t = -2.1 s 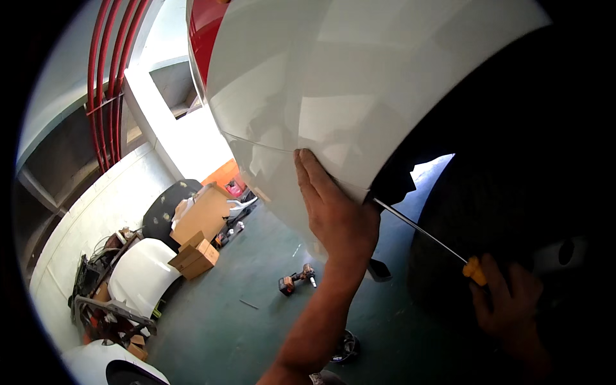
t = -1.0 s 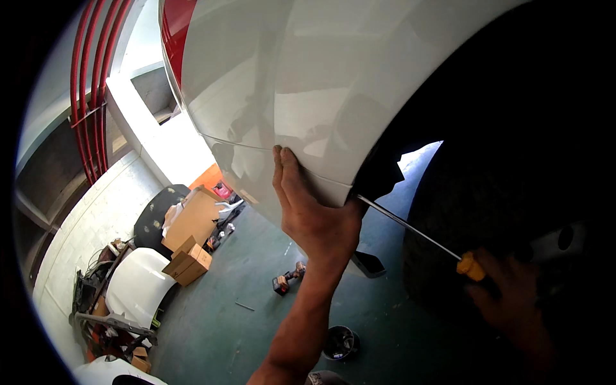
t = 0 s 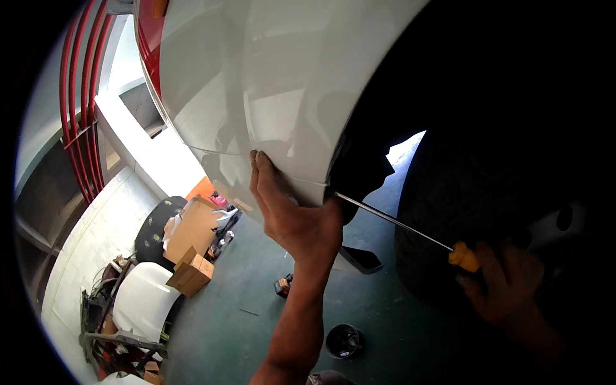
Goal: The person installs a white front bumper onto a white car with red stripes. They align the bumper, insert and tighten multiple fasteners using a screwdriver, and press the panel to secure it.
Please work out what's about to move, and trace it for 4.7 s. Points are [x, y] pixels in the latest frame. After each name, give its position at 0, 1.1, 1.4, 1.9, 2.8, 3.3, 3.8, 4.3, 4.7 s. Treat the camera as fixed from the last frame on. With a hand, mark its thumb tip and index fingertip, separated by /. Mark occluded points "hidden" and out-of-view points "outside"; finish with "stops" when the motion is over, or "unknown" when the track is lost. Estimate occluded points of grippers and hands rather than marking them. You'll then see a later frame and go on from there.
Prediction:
yellow-handled screwdriver: [428, 239] [417, 233] [419, 235] [419, 229] [435, 226] [434, 222] [424, 224] [429, 221] [439, 214]
left hand: [328, 180]/[261, 152] [317, 168]/[250, 137] [313, 162]/[248, 135] [312, 160]/[246, 131] [325, 147]/[257, 119] [320, 154]/[251, 125] [320, 155]/[248, 126] [325, 148]/[250, 124] [325, 143]/[253, 121]
right hand: [462, 279]/[482, 244] [472, 269]/[482, 241] [470, 276]/[472, 252] [468, 266]/[468, 251] [476, 261]/[474, 257] [470, 263]/[469, 258] [469, 254]/[474, 246] [474, 261]/[482, 238] [471, 265]/[492, 225]

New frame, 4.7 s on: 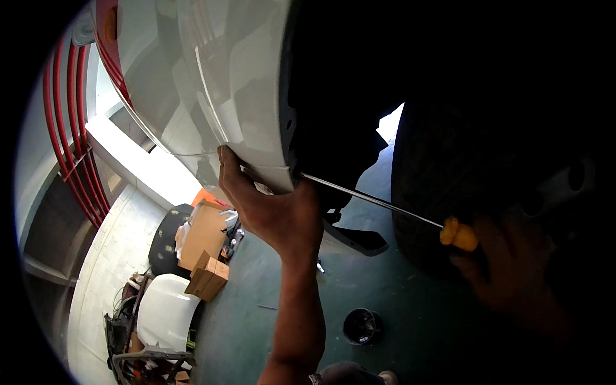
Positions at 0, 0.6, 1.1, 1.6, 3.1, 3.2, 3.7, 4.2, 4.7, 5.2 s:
yellow-handled screwdriver: [416, 216] [416, 221] [408, 220] [410, 215] [412, 213] [411, 214] [409, 214] [464, 311] [428, 338] [387, 360]
left hand: [293, 161]/[222, 152] [303, 158]/[228, 150] [292, 163]/[219, 155] [291, 165]/[216, 155] [293, 160]/[218, 149] [292, 161]/[219, 151] [295, 158]/[219, 149] [296, 178]/[219, 163] [391, 260]/[384, 235] [375, 247]/[326, 193]
right hand: [454, 264]/[473, 221] [455, 264]/[474, 228] [451, 260]/[473, 216] [449, 262]/[469, 225] [454, 257]/[472, 224] [455, 257]/[471, 230] [451, 250]/[471, 230] [471, 323]/[480, 307] [465, 343]/[473, 336] [414, 264]/[421, 244]

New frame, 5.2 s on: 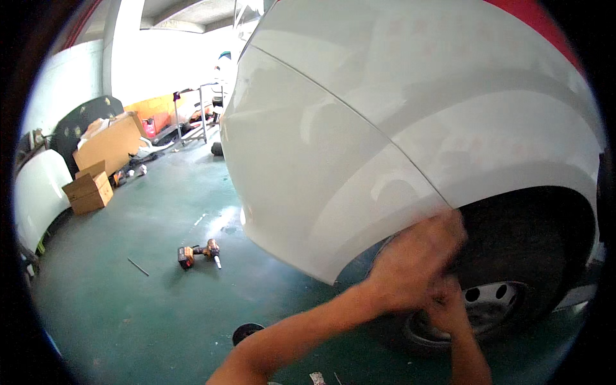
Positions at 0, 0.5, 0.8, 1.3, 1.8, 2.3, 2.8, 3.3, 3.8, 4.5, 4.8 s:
left hand: [436, 275]/[444, 230] [387, 183]/[395, 159] [389, 180]/[403, 161] [391, 183]/[409, 167] [386, 182]/[404, 162] [414, 194]/[399, 157] [414, 235]/[393, 181] [419, 251]/[405, 195] [409, 210]/[384, 158] [399, 202]/[388, 153] [395, 194]/[402, 151]
right hand: [413, 299]/[417, 288] [411, 300]/[412, 291] [408, 302]/[408, 294] [404, 307]/[403, 298] [407, 309]/[405, 301] [406, 313]/[404, 306] [404, 315]/[401, 309] [402, 319]/[400, 309] [405, 319]/[402, 312] [403, 324]/[400, 317] [403, 324]/[399, 319]

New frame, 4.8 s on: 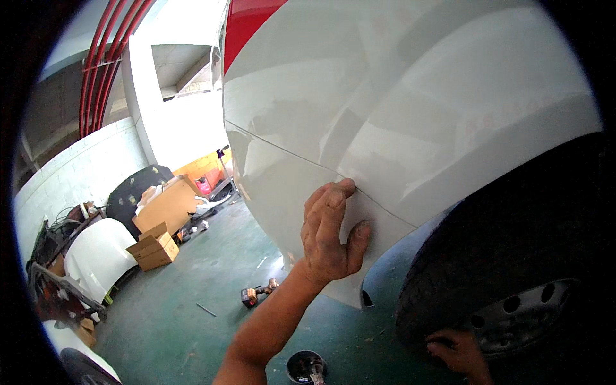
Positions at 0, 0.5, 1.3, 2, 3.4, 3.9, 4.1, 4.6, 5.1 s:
left hand: [362, 223]/[337, 183] [358, 221]/[344, 188] [363, 222]/[358, 195] [351, 214]/[348, 190] [404, 384]/[419, 372] [371, 255]/[337, 211] [389, 242]/[348, 205] [393, 316]/[384, 297] [372, 307]/[369, 296]
right hand: [432, 346]/[430, 341] [431, 347]/[430, 341] [430, 350]/[430, 343] [430, 351]/[431, 345] [486, 202]/[476, 177] [486, 229]/[472, 202] [478, 238]/[468, 205] [485, 229]/[474, 218] [493, 214]/[483, 188]

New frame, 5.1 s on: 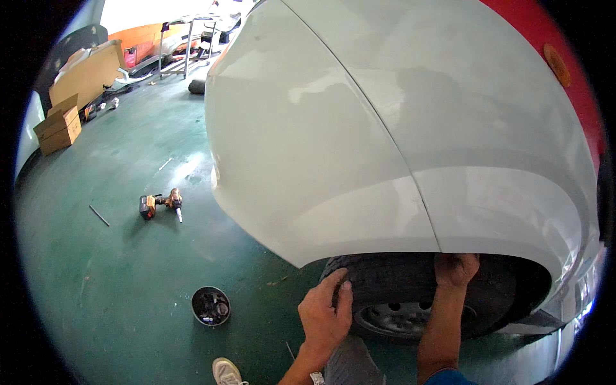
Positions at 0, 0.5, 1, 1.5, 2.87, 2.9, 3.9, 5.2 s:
left hand: [347, 285]/[341, 272] [363, 296]/[358, 283] [380, 307]/[374, 295] [392, 309]/[385, 297] [452, 224]/[447, 209] [465, 225]/[468, 202] [474, 213]/[527, 183] [469, 212]/[535, 183]
right hand: [459, 247]/[462, 227] [449, 249]/[457, 227] [426, 244]/[437, 227] [427, 243]/[432, 230] [449, 224]/[440, 195] [450, 223]/[442, 194] [526, 235]/[522, 219] [484, 231]/[490, 209]

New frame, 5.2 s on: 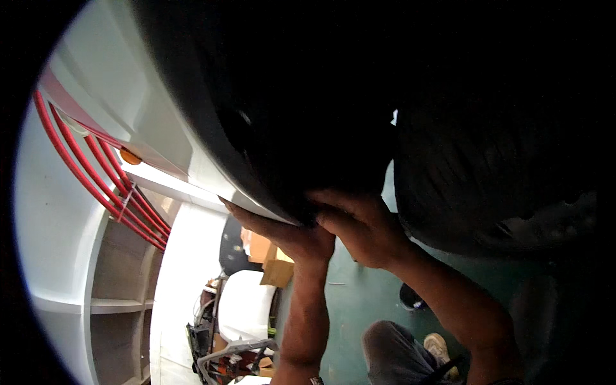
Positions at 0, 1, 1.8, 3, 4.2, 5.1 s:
small black fastener clip: hidden hidden hidden hidden [396, 299] [384, 256]
left hand: [327, 191]/[231, 205] [406, 304]/[402, 301] [404, 322]/[405, 319] [406, 325]/[408, 322] [394, 303]/[393, 296] [310, 244]/[312, 232]
right hand: [324, 210]/[305, 191] [429, 281]/[430, 277] [414, 297]/[414, 296] [415, 303]/[415, 301] [399, 301]/[399, 295] [386, 265]/[389, 245]

